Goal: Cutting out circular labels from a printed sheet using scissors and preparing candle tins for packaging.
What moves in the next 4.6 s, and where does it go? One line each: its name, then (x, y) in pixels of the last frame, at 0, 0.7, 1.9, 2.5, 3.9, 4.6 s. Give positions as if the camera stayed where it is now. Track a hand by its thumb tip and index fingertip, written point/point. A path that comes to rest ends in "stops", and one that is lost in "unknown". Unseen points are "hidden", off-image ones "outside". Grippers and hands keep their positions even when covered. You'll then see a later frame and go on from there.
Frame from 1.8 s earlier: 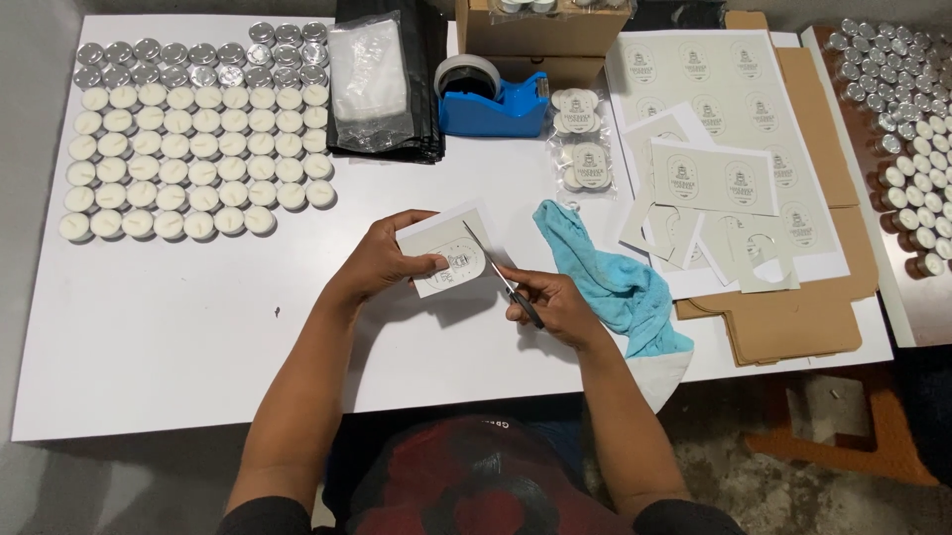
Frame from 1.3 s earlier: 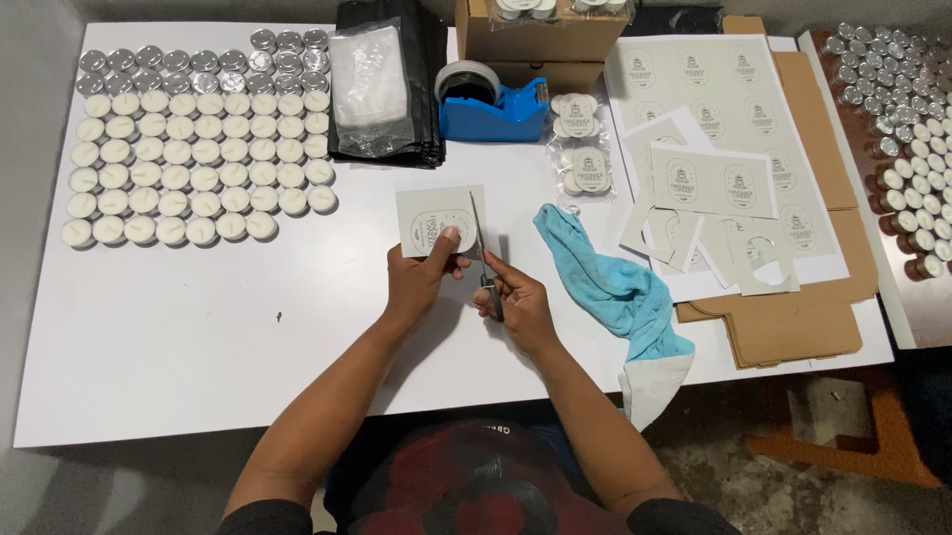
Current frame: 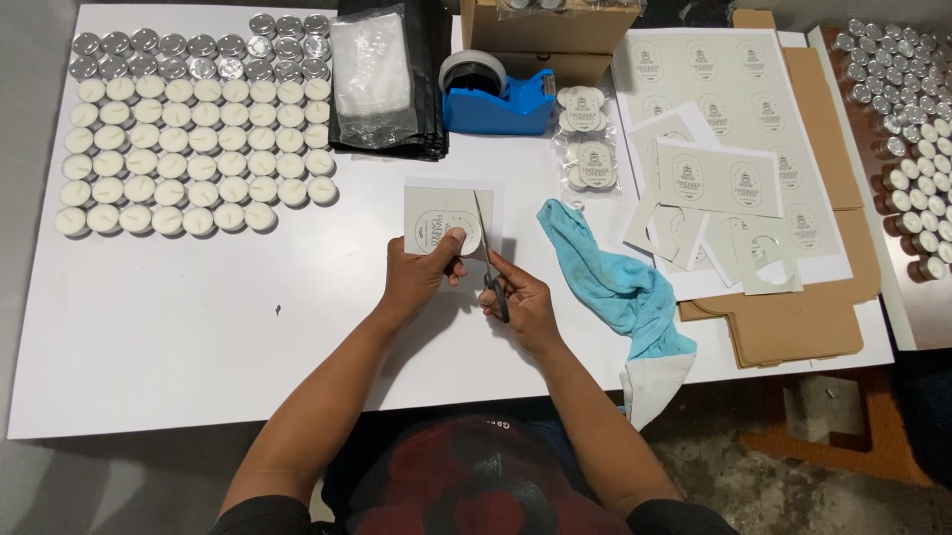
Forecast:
right hand: (478, 296)/(488, 253) (484, 303)/(490, 258) stops

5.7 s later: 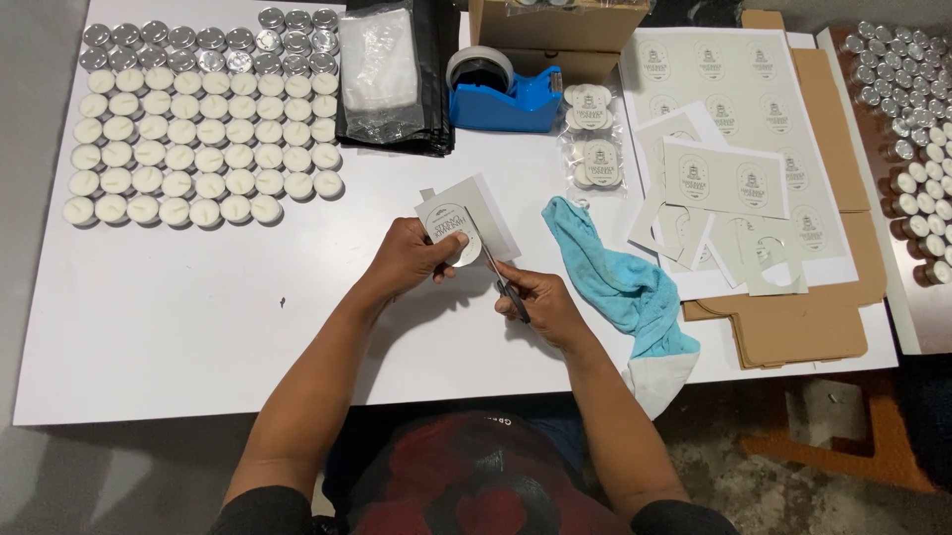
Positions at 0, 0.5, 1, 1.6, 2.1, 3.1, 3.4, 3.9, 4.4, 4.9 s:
oval printed label: (452, 233) (454, 236) (464, 243) (465, 243) (462, 244) (466, 240) (465, 245) (470, 250) stops
paper label border: (470, 214) (471, 217) (478, 225) (478, 225) (476, 227) (473, 222) (476, 227) (482, 231) stops
left hand: (458, 243)/(460, 246) (462, 246)/(464, 245) (472, 255)/(477, 252) (471, 255)/(475, 251) (470, 256)/(473, 252) (470, 247)/(473, 256) (470, 242)/(471, 263) stops

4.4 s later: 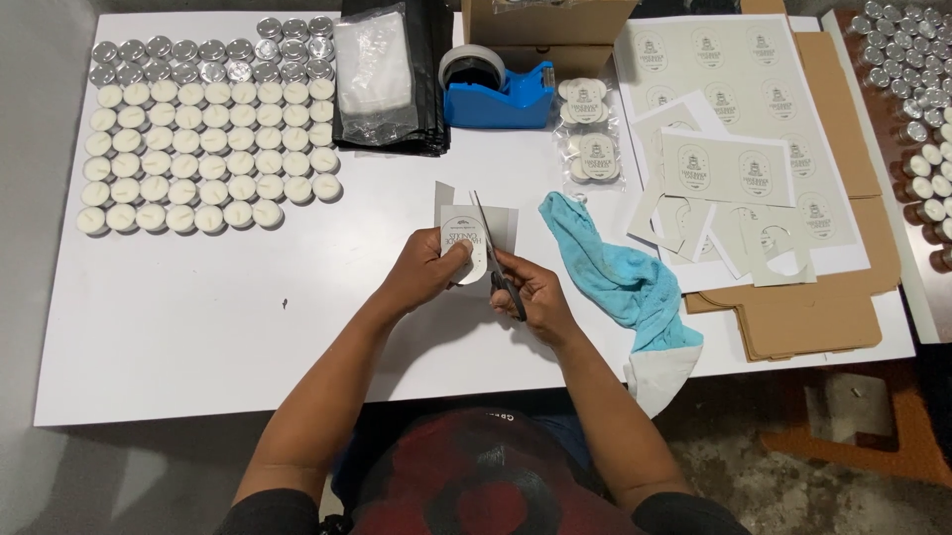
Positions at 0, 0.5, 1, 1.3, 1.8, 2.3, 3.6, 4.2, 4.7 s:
right hand: (487, 295)/(488, 250) (491, 299)/(494, 251) (493, 299)/(493, 251) (494, 296)/(494, 249) (497, 294)/(495, 250) (498, 295)/(497, 250) (501, 305)/(497, 258) stops

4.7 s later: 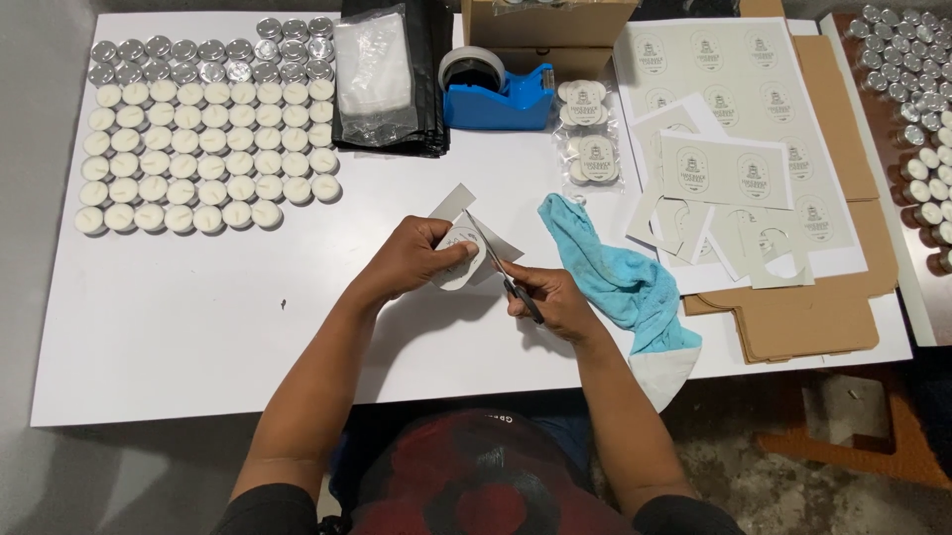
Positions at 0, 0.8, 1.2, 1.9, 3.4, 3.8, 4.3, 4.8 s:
oval printed label: (458, 257) (451, 237) (453, 240) (455, 239) (450, 247) (451, 248) (448, 248) (452, 231)
paper label border: (476, 229) (465, 212) (458, 213) (460, 209) (453, 212) (459, 209) (462, 208) (472, 201)
left hand: (474, 251)/(463, 262) (465, 231)/(463, 239) (470, 239)/(464, 246) (469, 240)/(464, 242) (459, 250)/(456, 251) (464, 253)/(462, 251) (464, 252)/(460, 249) (472, 230)/(471, 242)
right hand: (505, 308)/(498, 262) (485, 303)/(488, 258) (491, 301)/(493, 256) (489, 304)/(491, 257) (495, 310)/(493, 265) (496, 306)/(494, 262) (497, 310)/(493, 264) (491, 300)/(497, 254)

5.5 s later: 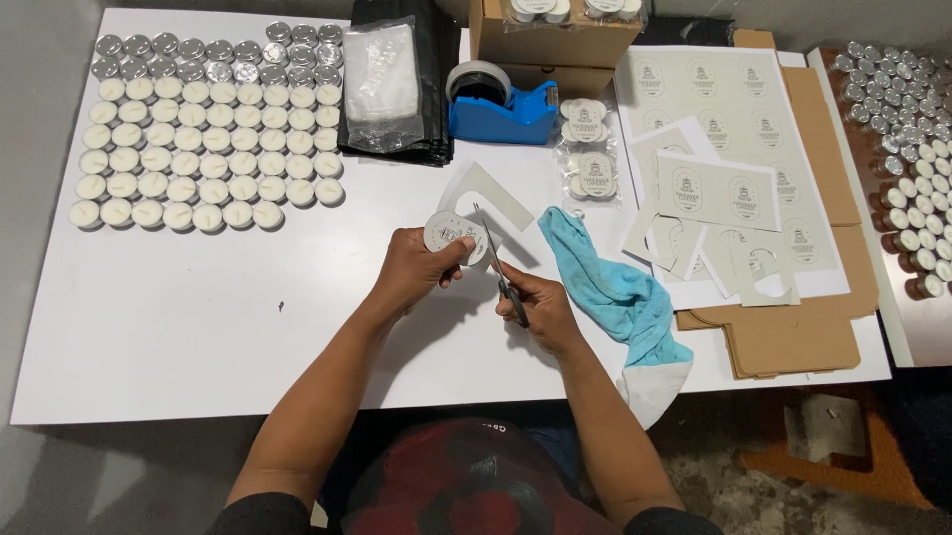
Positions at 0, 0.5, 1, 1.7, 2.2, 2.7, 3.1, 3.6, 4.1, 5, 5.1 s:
oval printed label: (454, 238) (454, 236) (448, 234) (414, 227) (420, 231) (413, 226) (405, 223) (397, 220) (398, 219) (414, 223) (415, 224)
paper label border: (486, 210) (494, 219) (472, 242) (469, 249) (469, 249) (469, 249) (470, 249) (693, 178) (781, 260) stops
black-handled scissors: (500, 272) (500, 275) (504, 273) (665, 231) (756, 209) (736, 208) stops
left hand: (470, 245)/(467, 248) (465, 247)/(462, 249) (457, 248)/(454, 248) (426, 238)/(423, 239) (433, 235)/(430, 243) (427, 234)/(417, 236) (421, 231)/(413, 236) (411, 226)/(409, 229) (407, 232)/(410, 230) (422, 238)/(422, 232) (421, 238)/(422, 232)
right hand: (493, 308)/(497, 264) (496, 312)/(498, 268) (495, 309)/(501, 266) (664, 271)/(676, 248) (760, 231)/(767, 227) (610, 216)/(613, 220) (486, 279)/(489, 272) (692, 215)/(691, 218) (788, 287)/(777, 289) (500, 217)/(495, 213) (478, 223)/(473, 221)

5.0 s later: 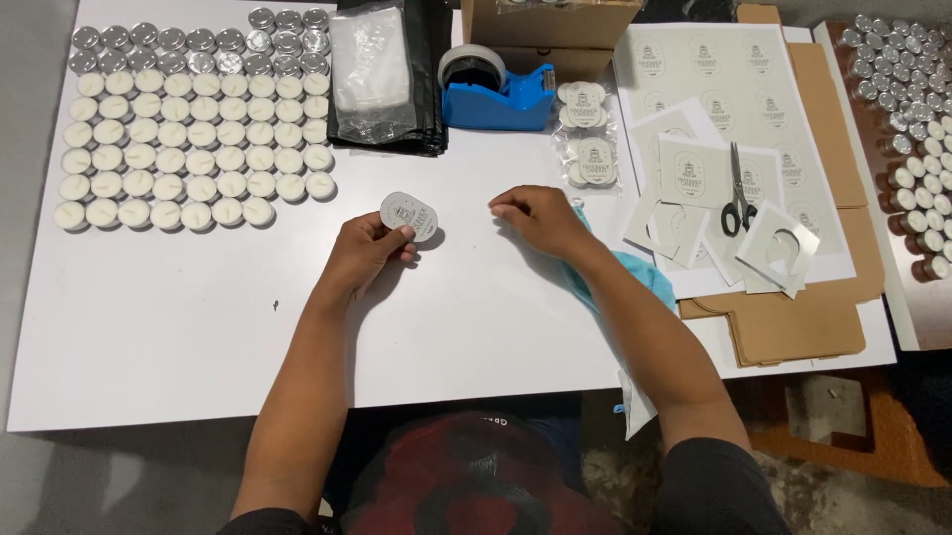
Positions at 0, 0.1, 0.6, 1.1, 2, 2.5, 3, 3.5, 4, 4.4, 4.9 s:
oval printed label: (408, 217) (409, 217) (417, 222) (575, 152) (602, 167) stops
turquoise and white cloth: (628, 282) (628, 282) (628, 282) (628, 282) (628, 282) (604, 294) (591, 293) (563, 282) (546, 280) stops
white tealight candle: (320, 186) (320, 186) (320, 186) (320, 186) (320, 186) (315, 187) (337, 203) (413, 235) (429, 257) (429, 252) (431, 245)
left hand: (417, 232)/(416, 225) (415, 232)/(416, 226) (423, 237)/(424, 230) (420, 234)/(419, 221) (320, 245)/(317, 240) (322, 201)/(300, 178) (348, 205)/(323, 194) (425, 251)/(414, 234) (435, 265)/(431, 246) (438, 258)/(431, 240) (434, 252)/(432, 225)
right hand: (497, 208)/(492, 204) (474, 214)/(469, 212) (442, 225)/(439, 225) (592, 168)/(588, 169) (622, 176)/(624, 186) (554, 264)/(556, 248) (489, 291)/(505, 268) (472, 222)/(470, 225) (440, 267)/(432, 243) (445, 264)/(429, 239) (457, 242)/(435, 224)

